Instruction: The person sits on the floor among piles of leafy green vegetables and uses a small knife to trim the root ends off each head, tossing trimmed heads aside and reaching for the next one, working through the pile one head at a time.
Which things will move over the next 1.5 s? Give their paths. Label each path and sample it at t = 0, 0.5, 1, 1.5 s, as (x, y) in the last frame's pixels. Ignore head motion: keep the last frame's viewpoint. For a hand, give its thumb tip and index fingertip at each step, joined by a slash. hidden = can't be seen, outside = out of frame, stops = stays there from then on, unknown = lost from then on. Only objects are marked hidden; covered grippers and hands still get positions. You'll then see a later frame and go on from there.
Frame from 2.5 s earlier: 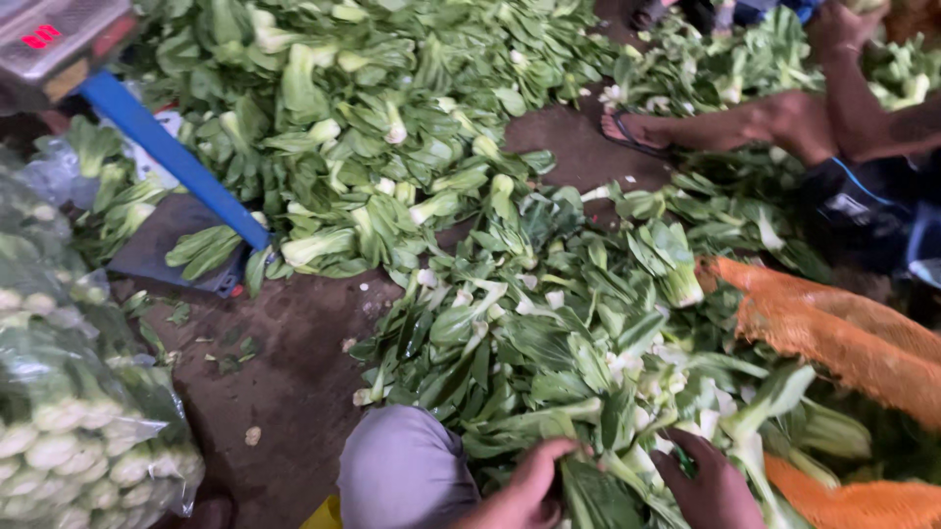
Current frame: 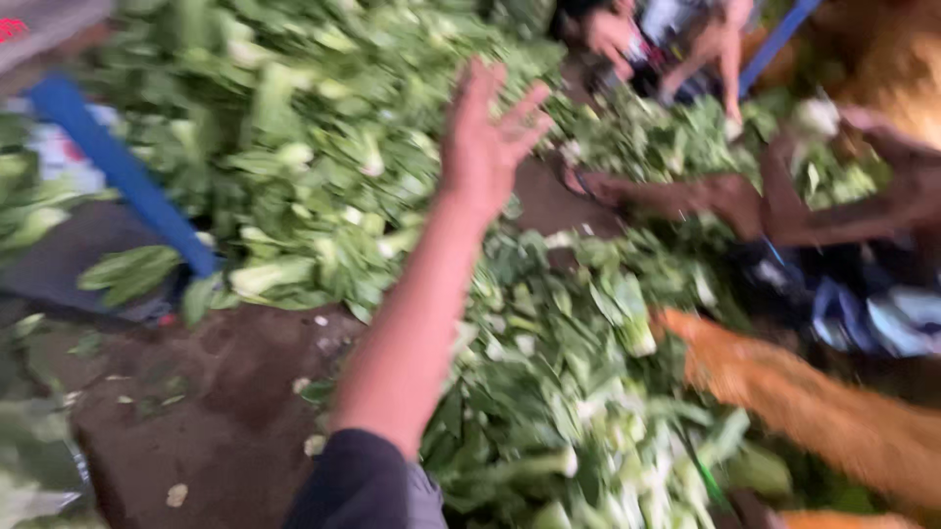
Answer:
small knife with green handle: (700, 469) (701, 387) (648, 341) (667, 412)
bok choy head: (625, 313) (625, 313) (637, 316) (630, 443)
left hand: (473, 106)/(478, 88) (560, 414)/(557, 389) (605, 418)/(598, 388) (626, 484)/(616, 410)
right hand: (702, 516)/(714, 491) (683, 398)/(705, 388) (629, 345)/(660, 330) (667, 438)/(648, 465)

